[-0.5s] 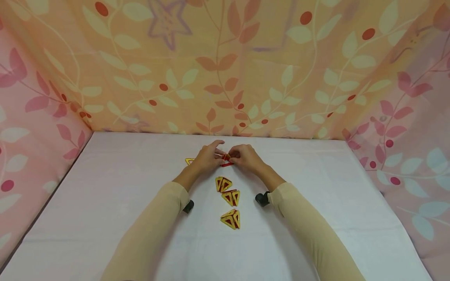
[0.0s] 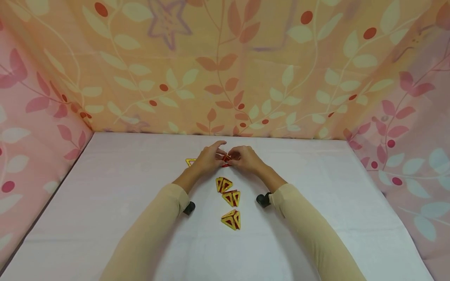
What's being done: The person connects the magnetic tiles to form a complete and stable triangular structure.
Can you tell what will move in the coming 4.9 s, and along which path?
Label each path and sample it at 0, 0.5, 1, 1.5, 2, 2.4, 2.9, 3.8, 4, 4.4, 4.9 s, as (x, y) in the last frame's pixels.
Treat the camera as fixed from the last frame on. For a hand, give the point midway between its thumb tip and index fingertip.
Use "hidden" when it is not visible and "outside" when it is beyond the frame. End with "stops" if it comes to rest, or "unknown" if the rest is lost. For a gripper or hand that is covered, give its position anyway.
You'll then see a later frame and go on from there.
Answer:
yellow triangular magnetic tile: (191, 162) (191, 162) (191, 162) (191, 162) (191, 162) (191, 162) (191, 162) (199, 163) (201, 164) (204, 163) (212, 163)
left hand: (224, 152) (225, 152) (223, 152) (222, 152) (221, 152) (211, 151) (185, 160) (194, 158) (197, 158) (201, 159) (208, 158)

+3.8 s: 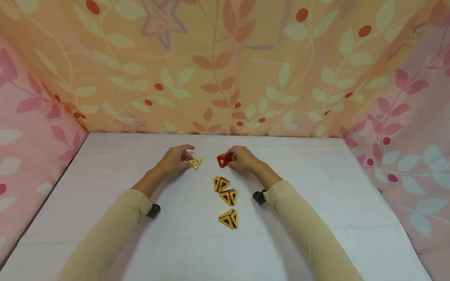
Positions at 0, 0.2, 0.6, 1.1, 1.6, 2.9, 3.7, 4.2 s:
yellow triangular magnetic tile: (195, 163) (198, 163) (201, 163) (209, 163) (213, 162) (214, 160) stops
left hand: (191, 157) (193, 158) (197, 158) (204, 158) (209, 157) (211, 154) (214, 152) (217, 152)

